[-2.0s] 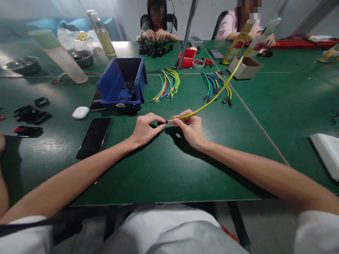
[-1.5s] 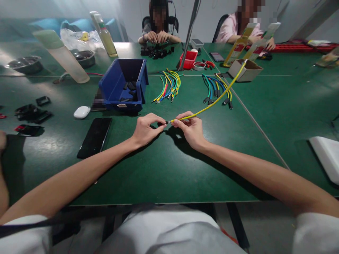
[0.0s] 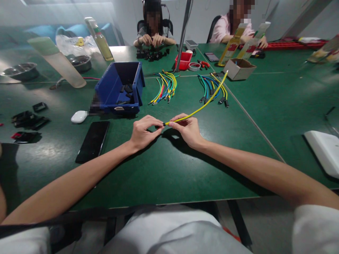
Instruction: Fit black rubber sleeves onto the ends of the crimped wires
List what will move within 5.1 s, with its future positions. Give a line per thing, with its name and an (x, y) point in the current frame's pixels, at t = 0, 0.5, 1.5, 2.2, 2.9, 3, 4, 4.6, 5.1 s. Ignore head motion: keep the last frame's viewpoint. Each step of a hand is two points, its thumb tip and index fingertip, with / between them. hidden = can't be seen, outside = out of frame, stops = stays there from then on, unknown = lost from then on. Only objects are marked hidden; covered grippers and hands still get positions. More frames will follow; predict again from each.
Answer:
yellow crimped wire: (205, 105) (208, 104) (206, 105) (198, 107) (194, 109) (194, 109) (197, 108) stops
right hand: (168, 124)/(172, 123) (167, 125)/(172, 123) (167, 126)/(171, 125) (171, 120)/(178, 119) (170, 121)/(178, 118) (170, 121)/(178, 118) (171, 122)/(178, 119) (169, 123)/(178, 119) (168, 125)/(177, 122)

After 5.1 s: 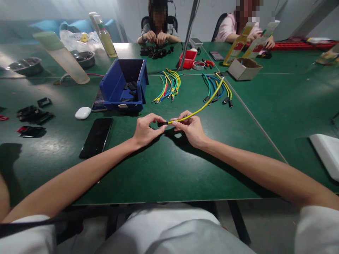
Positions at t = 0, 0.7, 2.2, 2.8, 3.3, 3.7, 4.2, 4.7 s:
yellow crimped wire: (204, 107) (205, 107) (204, 106) (201, 104) (194, 103) (203, 93) (195, 92) (192, 90)
black rubber sleeve: (163, 124) (163, 125) (165, 125) (168, 126) (169, 127) stops
left hand: (166, 126)/(165, 124) (167, 127)/(166, 124) (168, 128)/(168, 127) (167, 127)/(169, 127) (170, 128)/(168, 126) (172, 130)/(165, 127) (157, 109)/(154, 109) (137, 98)/(133, 102)
right hand: (172, 124)/(180, 121) (171, 125)/(179, 121) (171, 125)/(179, 122) (171, 124)/(178, 119) (171, 123)/(175, 109) (172, 124)/(183, 100) (172, 123)/(186, 99) (172, 124)/(183, 99)

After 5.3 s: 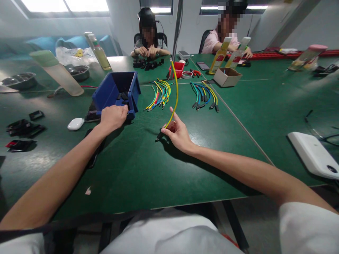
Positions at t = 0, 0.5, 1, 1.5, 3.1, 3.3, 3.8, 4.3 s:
yellow crimped wire: (177, 98) (178, 94) (184, 88) (198, 81) (213, 80) (215, 84) (211, 88) (212, 89)
black rubber sleeve: (159, 135) (160, 133) (163, 128) (171, 116) (208, 103) hidden hidden hidden
right hand: (162, 130)/(171, 106) (162, 129)/(172, 106) (165, 123)/(176, 99) (174, 111)/(189, 90) (208, 100)/(209, 97) (209, 101)/(211, 98) (208, 101)/(212, 97) (210, 102)/(210, 102)

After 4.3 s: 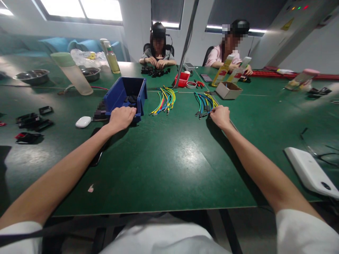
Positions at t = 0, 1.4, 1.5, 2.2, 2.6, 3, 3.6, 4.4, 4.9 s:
green and yellow crimped wire: hidden hidden hidden hidden hidden (171, 94) (172, 94) (175, 94) (179, 94)
black rubber sleeve: hidden hidden hidden hidden hidden (131, 108) (130, 110) (136, 113) (150, 128)
left hand: (136, 110)/(132, 116) (136, 110)/(134, 114) (136, 110)/(134, 114) (136, 108)/(134, 114) (137, 107)/(133, 111) (140, 110)/(134, 109) (137, 110)/(134, 110) (144, 111)/(142, 110) (158, 128)/(157, 128)
right hand: (212, 112)/(212, 112) (174, 93)/(178, 91) (171, 94)/(176, 94) (170, 100)/(174, 98) (171, 99)/(173, 99) (171, 97)/(173, 99) (170, 99)/(172, 102) (168, 108)/(173, 103) (170, 110)/(176, 106)

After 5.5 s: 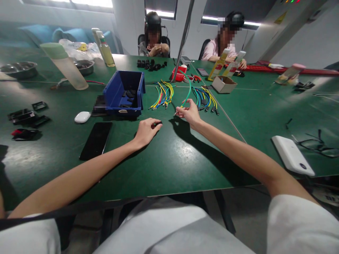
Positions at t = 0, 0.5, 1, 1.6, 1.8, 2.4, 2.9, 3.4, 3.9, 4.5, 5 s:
green and yellow crimped wire: (190, 90) (196, 93) (195, 98) (198, 98) (199, 94) (199, 96) (196, 96) (196, 95) (195, 95) stops
black rubber sleeve: (157, 123) (158, 125) (160, 126) (160, 127) (160, 128) (161, 128) (162, 129) stops
left hand: (162, 125)/(162, 124) (163, 127)/(164, 125) (164, 128)/(165, 126) (164, 129)/(165, 128) (164, 129)/(165, 128) (166, 131)/(166, 129) stops
right hand: (176, 108)/(183, 104) (177, 117)/(185, 114) (176, 120)/(184, 117) (176, 121)/(184, 119) (176, 121)/(184, 119) (174, 123)/(182, 120) (172, 124)/(180, 121) (172, 125)/(180, 122) (171, 126)/(179, 122) (170, 127)/(178, 123) (169, 129)/(177, 124)

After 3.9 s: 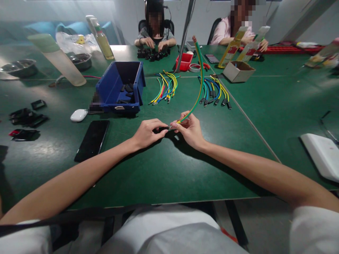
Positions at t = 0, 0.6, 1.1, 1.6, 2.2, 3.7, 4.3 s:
green and yellow crimped wire: (202, 85) (202, 87) (202, 89) (207, 93) (205, 95) (203, 98) (203, 104)
right hand: (172, 124)/(182, 120) (171, 126)/(180, 120) (170, 128)/(180, 122) (170, 129)/(179, 125) (169, 131)/(178, 126) (169, 131)/(175, 129) (168, 132)/(173, 130)

